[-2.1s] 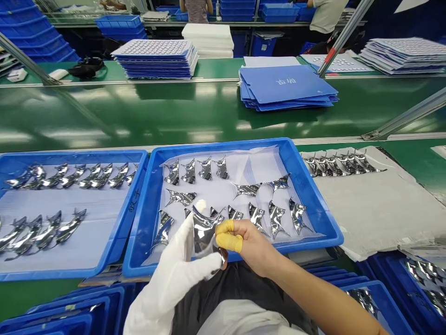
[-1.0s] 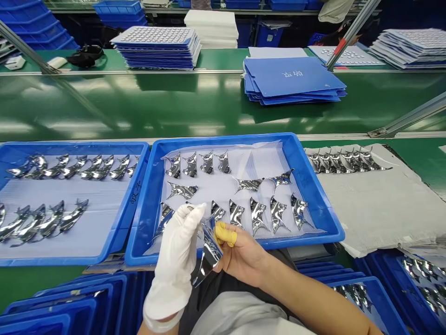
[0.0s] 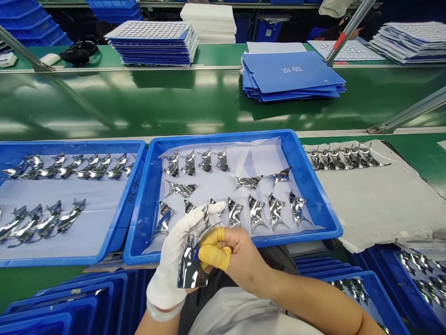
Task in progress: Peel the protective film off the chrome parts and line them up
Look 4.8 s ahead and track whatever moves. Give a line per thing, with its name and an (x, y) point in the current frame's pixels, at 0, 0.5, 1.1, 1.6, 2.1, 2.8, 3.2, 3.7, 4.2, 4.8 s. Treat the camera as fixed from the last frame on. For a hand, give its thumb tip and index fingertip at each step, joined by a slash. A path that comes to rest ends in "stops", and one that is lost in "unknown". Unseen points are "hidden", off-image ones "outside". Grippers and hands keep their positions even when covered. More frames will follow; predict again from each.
curved chrome trim piece: (194, 256) (206, 238) (197, 231) (239, 163) (239, 154) (239, 159) stops
curved chrome trim piece: (181, 189) (181, 189) (181, 189) (181, 189) (181, 189) (175, 187) (204, 198) (239, 249) (271, 246) (263, 251)
left hand: (202, 235)/(203, 210) (193, 228)/(187, 210) (186, 224)/(185, 202) (214, 231)/(221, 223) (213, 237)/(222, 225) (206, 234)/(215, 225) (189, 218)/(196, 208) (226, 224)/(229, 219) unknown
right hand: (193, 260)/(205, 258) (213, 240)/(217, 247) (211, 247)/(207, 254) (245, 174)/(241, 177) (229, 156)/(233, 158) (183, 192)/(181, 194) (216, 207)/(212, 206) (245, 261)/(239, 268) (271, 238)/(266, 245) (262, 233)/(260, 245)

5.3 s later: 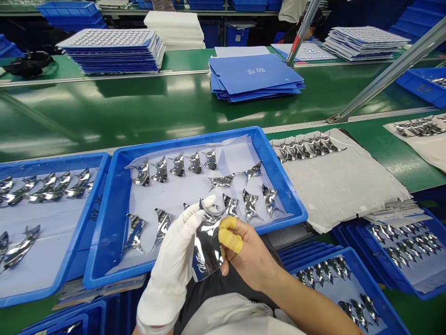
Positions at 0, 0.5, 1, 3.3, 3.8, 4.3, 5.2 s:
curved chrome trim piece: (208, 245) (200, 261) (199, 256) (342, 136) (340, 143) stops
curved chrome trim piece: (221, 181) (221, 181) (221, 181) (221, 181) (221, 181) (226, 179) (208, 240)
right hand: (219, 231)/(220, 240) (208, 255)/(215, 253) (203, 248)/(213, 251) (334, 143)/(340, 140) (309, 132)/(306, 133) (204, 182)/(208, 183) (219, 247)/(223, 256)

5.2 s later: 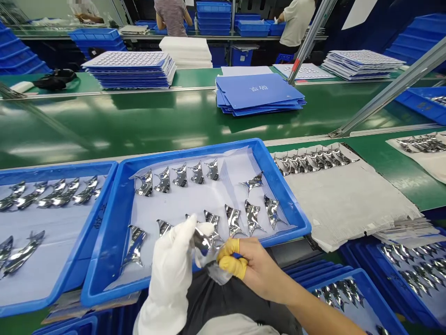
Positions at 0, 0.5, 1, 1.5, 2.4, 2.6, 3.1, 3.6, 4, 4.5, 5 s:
curved chrome trim piece: (210, 254) (224, 259) (235, 261) (232, 262) (236, 266) (236, 273) (232, 255) (231, 264) (230, 264) (238, 251) (234, 262)
left hand: (194, 220)/(204, 223) (216, 233)/(216, 220) (215, 240)/(216, 226) (217, 239)/(219, 219) (227, 230)/(226, 214) (226, 229)/(221, 220) (224, 228)/(222, 216) (221, 228)/(226, 217) (215, 230)/(218, 216) (228, 250)/(222, 233) (225, 225)/(218, 210)
right hand: (220, 262)/(224, 272) (234, 270)/(237, 281) (249, 251)/(248, 264) (243, 267)/(245, 281) (248, 247)/(248, 265) (242, 243)/(244, 265) (243, 241)/(244, 256) (239, 259)/(241, 266) (241, 257)/(240, 263) (244, 254)/(237, 257) (244, 244)/(242, 255)

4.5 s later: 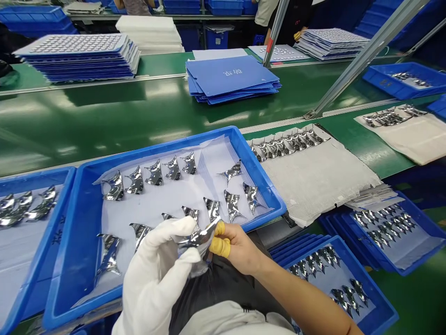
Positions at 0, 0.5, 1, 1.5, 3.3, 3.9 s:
curved chrome trim piece: (200, 244) (195, 254) (193, 233) (202, 152) (200, 157) (200, 157)
curved chrome trim piece: (233, 171) (233, 171) (233, 171) (233, 171) (162, 250) (158, 253)
left hand: (191, 244)/(184, 227) (190, 218)/(186, 204) (190, 215)/(192, 205) (178, 229)/(183, 221) (142, 225)/(155, 219) (158, 229)/(159, 212)
right hand: (209, 245)/(208, 248) (208, 235)/(211, 246) (204, 222)/(208, 232) (205, 158)/(208, 159) (177, 248)/(185, 253) (168, 247)/(180, 251)

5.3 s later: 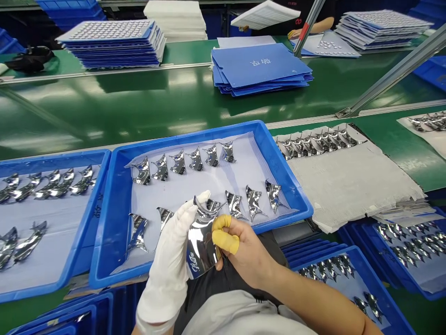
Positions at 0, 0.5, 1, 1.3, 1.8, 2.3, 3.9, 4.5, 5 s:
curved chrome trim piece: (201, 242) (195, 254) (200, 247) (204, 243) (196, 239) (218, 205) (243, 148) stops
curved chrome trim piece: (138, 232) (138, 232) (138, 232) (138, 232) (138, 232) (138, 232) (117, 237) (149, 240) (200, 250)
left hand: (195, 219)/(197, 205) (196, 231)/(198, 211) (193, 219)/(193, 204) (196, 239)/(184, 219) (183, 226)/(181, 206) (202, 219)/(193, 198) (120, 277)/(130, 261) (145, 237)/(145, 213) (175, 222)/(182, 212)
right hand: (210, 234)/(216, 241) (201, 250)/(211, 251) (213, 245)/(214, 248) (209, 249)/(211, 249) (208, 259)/(207, 258) (225, 205)/(227, 209) (124, 239)/(131, 240) (160, 246)/(162, 254) (209, 249)/(213, 255)

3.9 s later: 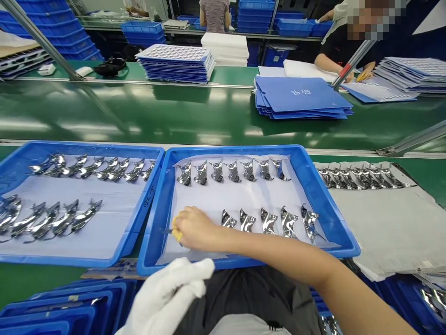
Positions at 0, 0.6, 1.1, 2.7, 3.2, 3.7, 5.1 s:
curved chrome trim piece: (174, 233) (219, 245) (270, 268) (324, 278) outside (287, 328) (295, 258)
left hand: (184, 273)/(187, 258) (210, 239)/(205, 216) (238, 231)/(236, 223) (284, 246)/(288, 226) unknown
right hand: (174, 235)/(184, 238) (230, 252)/(225, 260) (272, 266)/(270, 273) (314, 259)/(301, 265) (310, 310)/(296, 304) (291, 323)/(289, 316) (294, 271)/(287, 278)

